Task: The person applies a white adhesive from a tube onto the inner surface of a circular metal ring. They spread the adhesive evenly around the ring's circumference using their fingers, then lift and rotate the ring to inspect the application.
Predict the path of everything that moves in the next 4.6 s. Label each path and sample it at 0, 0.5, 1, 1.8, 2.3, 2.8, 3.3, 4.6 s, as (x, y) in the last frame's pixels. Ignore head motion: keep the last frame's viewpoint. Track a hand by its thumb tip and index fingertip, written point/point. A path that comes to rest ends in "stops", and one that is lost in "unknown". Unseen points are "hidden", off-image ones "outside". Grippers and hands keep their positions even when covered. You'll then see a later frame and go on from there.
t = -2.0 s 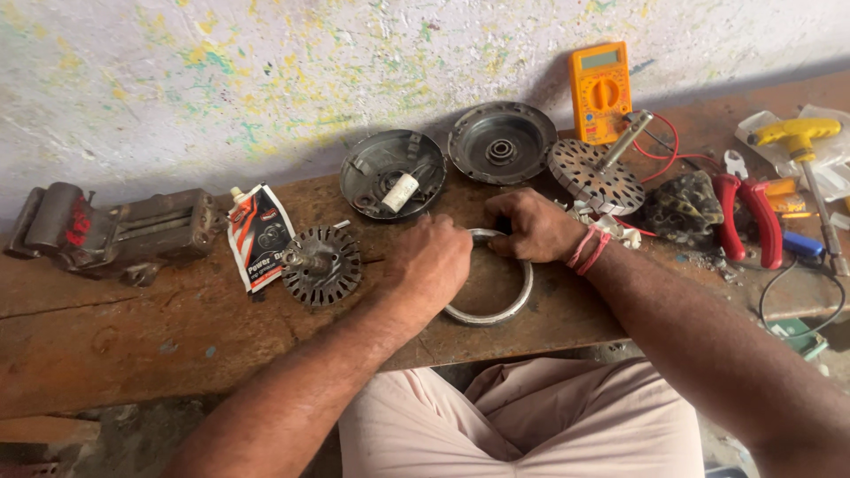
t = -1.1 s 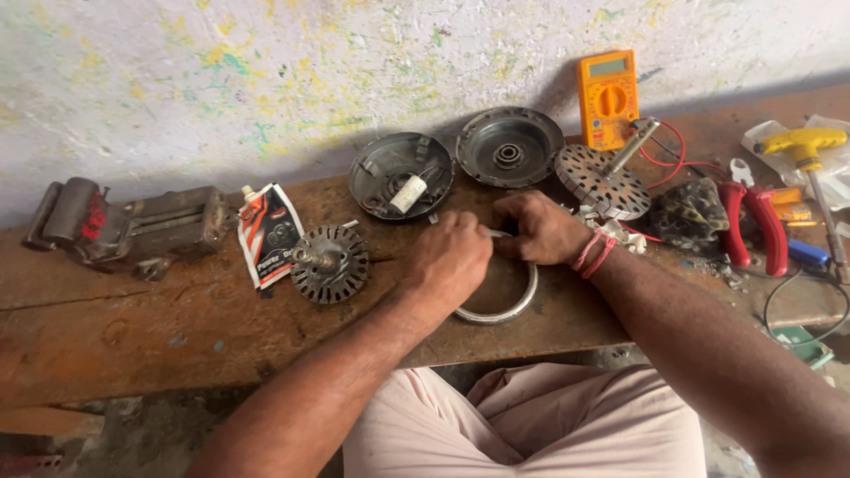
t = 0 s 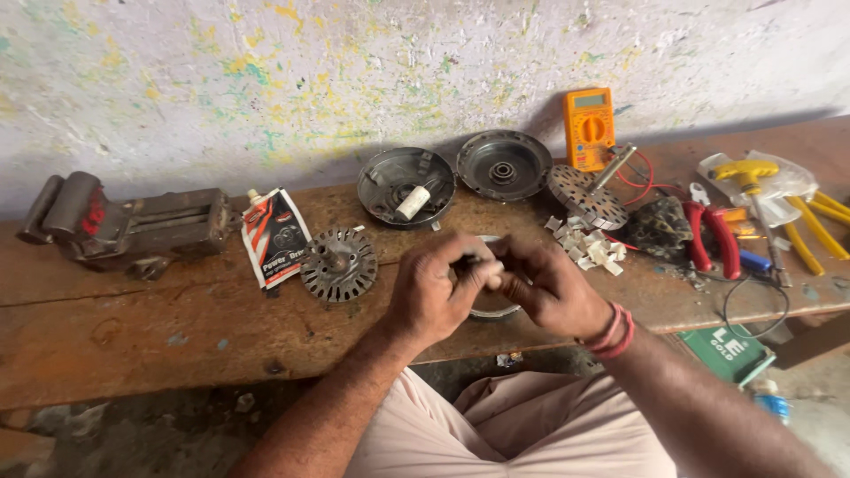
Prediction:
small flat metal scraper: (478, 267) (525, 249) (516, 253) hidden hidden hidden hidden hidden
left hand: (492, 265)/(482, 256) (476, 261)/(455, 242) (473, 263)/(463, 240) (463, 267)/(461, 250) stops
right hand: (493, 284)/(483, 266) (531, 249)/(532, 238) (512, 254)/(523, 252) (492, 242)/(506, 241) (496, 237)/(508, 239) (500, 244)/(517, 244) (502, 241)/(518, 244) (506, 255)/(519, 249)

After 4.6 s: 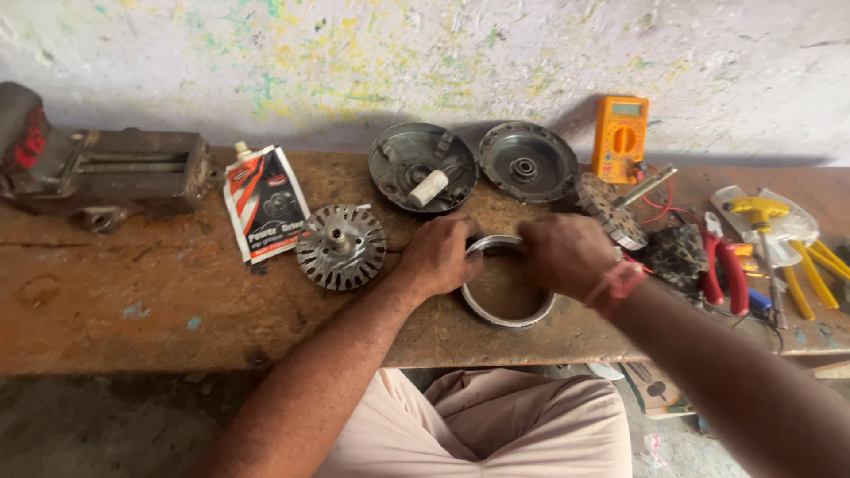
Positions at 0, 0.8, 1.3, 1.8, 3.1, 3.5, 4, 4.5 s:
small flat metal scraper: hidden hidden hidden (571, 277) (546, 255) hidden hidden hidden
left hand: (478, 263)/(476, 240) (480, 261)/(477, 240) (485, 256)/(481, 232) (510, 250)/(483, 240) (484, 261)/(467, 223) (478, 265)/(475, 238) stops
right hand: (521, 254)/(534, 249) (503, 238)/(506, 229) (527, 234)/(529, 236) (569, 275)/(576, 278) (545, 258)/(554, 258) (536, 248)/(549, 254) (535, 247)/(543, 251) (532, 243)/(539, 248)

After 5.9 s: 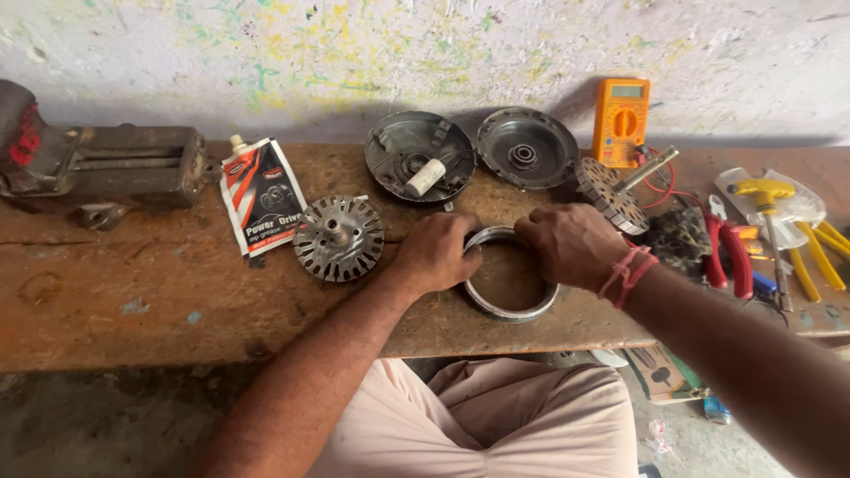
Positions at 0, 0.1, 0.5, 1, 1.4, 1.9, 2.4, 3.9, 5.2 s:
right hand: (535, 251)/(525, 236) (521, 248)/(515, 231) (533, 244)/(531, 238) (533, 243)/(538, 237) (507, 224)/(519, 229) (501, 229)/(509, 227) (491, 226)/(492, 226) (490, 245)/(485, 231) (518, 237)/(518, 232)

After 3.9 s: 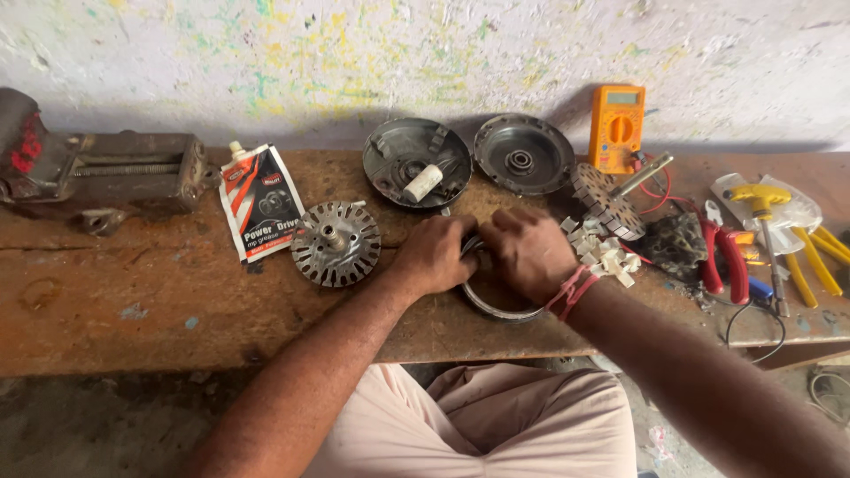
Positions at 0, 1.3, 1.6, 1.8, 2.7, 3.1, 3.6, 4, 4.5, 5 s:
right hand: (495, 246)/(490, 231) (523, 238)/(523, 233) (511, 237)/(508, 227) (518, 232)/(519, 229) (534, 236)/(542, 231) (516, 231)/(524, 227) (509, 220)/(510, 219) (511, 227)/(518, 224) (516, 236)/(517, 230) (519, 237)/(519, 230)

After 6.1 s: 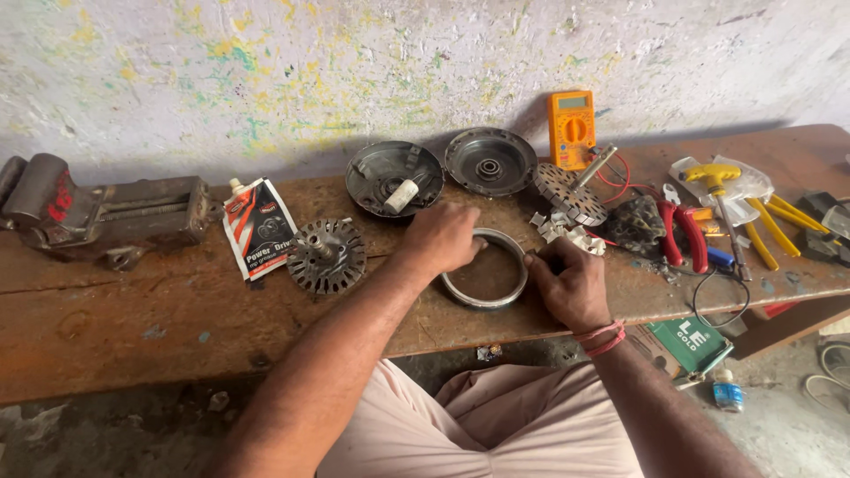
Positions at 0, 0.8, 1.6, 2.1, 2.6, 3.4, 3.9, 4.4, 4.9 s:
small flat metal scraper: (537, 258) (512, 248) hidden hidden hidden hidden hidden hidden hidden
left hand: (483, 245)/(465, 227) (450, 255)/(433, 226) (445, 265)/(435, 234) (444, 265)/(434, 245) (444, 265)/(435, 239) (442, 266)/(434, 243) (443, 265)/(435, 240) (444, 266)/(435, 242) (446, 266)/(437, 234)
right hand: (530, 258)/(542, 258) (513, 253)/(518, 249) (479, 229)/(487, 232) (475, 229)/(487, 234) (480, 232)/(488, 238) (471, 227)/(479, 229) (472, 230)/(479, 230) (475, 233)/(477, 230) (486, 234)/(492, 236)

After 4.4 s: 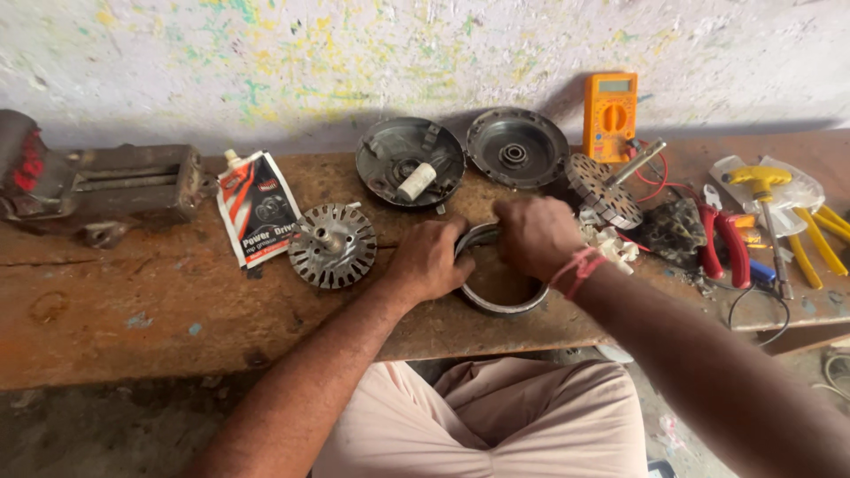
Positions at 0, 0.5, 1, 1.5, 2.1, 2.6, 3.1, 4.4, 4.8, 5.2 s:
right hand: (508, 224)/(509, 221) (522, 228)/(528, 230) (531, 241)/(540, 239) (514, 229)/(524, 226) (490, 231)/(492, 224) (486, 233)/(486, 220) (494, 240)/(490, 221) (511, 235)/(518, 229) (481, 246)/(476, 224) (515, 237)/(521, 233)

